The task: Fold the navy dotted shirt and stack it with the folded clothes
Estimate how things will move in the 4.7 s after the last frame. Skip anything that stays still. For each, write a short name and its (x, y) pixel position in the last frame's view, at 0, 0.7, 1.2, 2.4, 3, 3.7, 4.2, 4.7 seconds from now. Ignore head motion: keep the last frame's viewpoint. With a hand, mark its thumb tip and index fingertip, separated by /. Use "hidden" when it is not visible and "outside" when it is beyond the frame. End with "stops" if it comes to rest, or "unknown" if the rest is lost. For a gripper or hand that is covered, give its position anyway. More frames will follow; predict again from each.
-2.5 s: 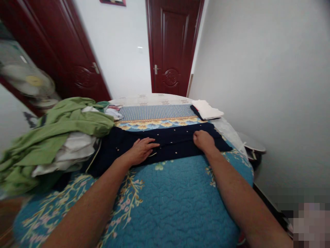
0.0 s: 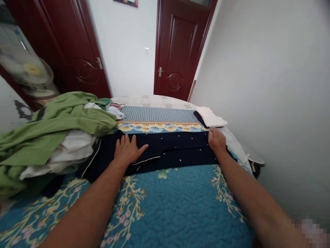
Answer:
left hand: (147, 144)/(133, 135) (144, 144)/(133, 136) (143, 142)/(133, 135) (161, 156)/(161, 144) (161, 157)/(161, 144) (161, 157)/(160, 144) (161, 157)/(161, 146) (162, 157)/(164, 150)
right hand: (209, 132)/(209, 130) (147, 142)/(154, 134) (171, 144)/(179, 137) (229, 142)/(228, 139) (225, 139)/(224, 134) (228, 141)/(225, 136) (209, 139)/(211, 135) (183, 151)/(179, 145)

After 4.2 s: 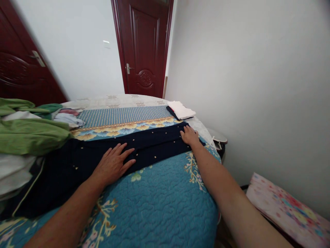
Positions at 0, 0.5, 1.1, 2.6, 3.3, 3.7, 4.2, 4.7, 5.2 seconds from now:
left hand: (133, 160)/(133, 150) (134, 161)/(136, 152) (132, 162)/(137, 154) (135, 161)/(124, 147) (107, 151)/(91, 146) (105, 150)/(91, 146) (104, 149)/(91, 145) (107, 150)/(104, 144) (111, 156)/(110, 149)
right hand: (181, 131)/(183, 127) (156, 149)/(152, 143) (147, 158)/(140, 151) (165, 135)/(165, 130) (152, 147)/(151, 139) (171, 135)/(175, 129) (191, 129)/(195, 131) (191, 130)/(193, 133) (179, 132)/(177, 132)

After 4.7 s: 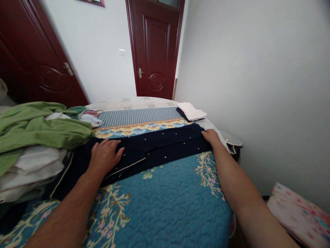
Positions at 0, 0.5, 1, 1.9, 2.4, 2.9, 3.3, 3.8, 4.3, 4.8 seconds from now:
navy dotted shirt: (145, 149) (142, 148) (141, 149) (133, 153) (132, 154) (133, 155) (133, 155) (131, 154) (129, 155) (127, 156)
left hand: (122, 148)/(120, 142) (126, 153)/(125, 147) (122, 154)/(120, 151) (119, 153)/(119, 150) (119, 154)/(120, 151) (120, 154)/(120, 151) (121, 154)/(122, 151) (155, 160)/(159, 145) (163, 168)/(169, 158) (162, 168)/(167, 158)
right hand: (202, 131)/(204, 134) (190, 133)/(188, 133) (192, 132)/(193, 133) (174, 134)/(173, 134) (165, 138)/(164, 139) (158, 144)/(160, 143) (172, 142)/(169, 137) (167, 151)/(163, 144) (168, 139)/(173, 132) (166, 129)/(171, 127)

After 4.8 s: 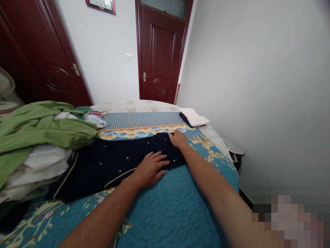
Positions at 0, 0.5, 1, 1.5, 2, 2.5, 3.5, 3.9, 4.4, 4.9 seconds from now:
navy dotted shirt: (130, 158) (134, 158) (134, 158) (134, 157) (134, 157) (161, 149) (159, 150) (155, 152) (143, 154) (143, 154)
left hand: (164, 172)/(170, 163) (164, 172)/(169, 165) (163, 169)/(164, 169) (159, 163)/(162, 163) (154, 159)/(156, 158) (143, 156)/(146, 154) (117, 154)/(115, 161) (117, 155)/(114, 159) (116, 156)/(112, 162) (116, 154)/(112, 161)
right hand: (169, 133)/(174, 132) (174, 143)/(179, 137) (184, 150)/(187, 142) unknown

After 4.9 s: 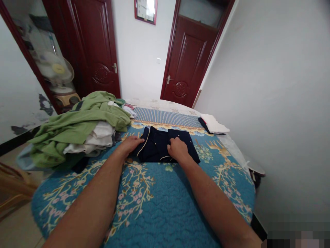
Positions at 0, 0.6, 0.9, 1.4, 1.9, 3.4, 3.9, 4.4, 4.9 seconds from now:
left hand: (144, 140)/(141, 145) (175, 160)/(180, 152) (175, 157)/(177, 155) (178, 156)/(176, 145) (177, 157)/(172, 144) (179, 148)/(174, 140) (179, 138)/(172, 132) (179, 143)/(175, 135) (173, 159)/(170, 146)
right hand: (169, 145)/(171, 143) (191, 147)/(188, 141) (188, 151)/(187, 143) (193, 143)/(191, 133) (170, 139)/(172, 134) (182, 149)/(189, 142) stops

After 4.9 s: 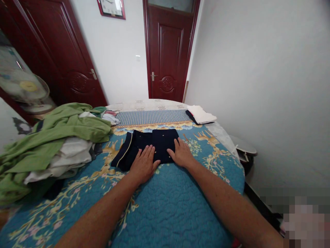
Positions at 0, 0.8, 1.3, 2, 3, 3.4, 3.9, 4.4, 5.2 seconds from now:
navy dotted shirt: (148, 147) (152, 147) (152, 146) (148, 147) (131, 150) (133, 149) stops
left hand: (159, 161)/(155, 148) (160, 161)/(155, 149) (160, 161)/(154, 149) (125, 148)/(122, 155) (123, 148)/(122, 151) (124, 145)/(124, 146) (121, 148)/(123, 137) (126, 147)/(123, 140) (132, 141)/(128, 136)
right hand: (168, 149)/(175, 139) (179, 131)/(179, 129) (178, 141)/(177, 144) (167, 133)/(170, 134) (145, 140)/(145, 137) (141, 154)/(142, 143) (132, 139)/(134, 131) (129, 139)/(133, 135) (139, 158)/(142, 144)

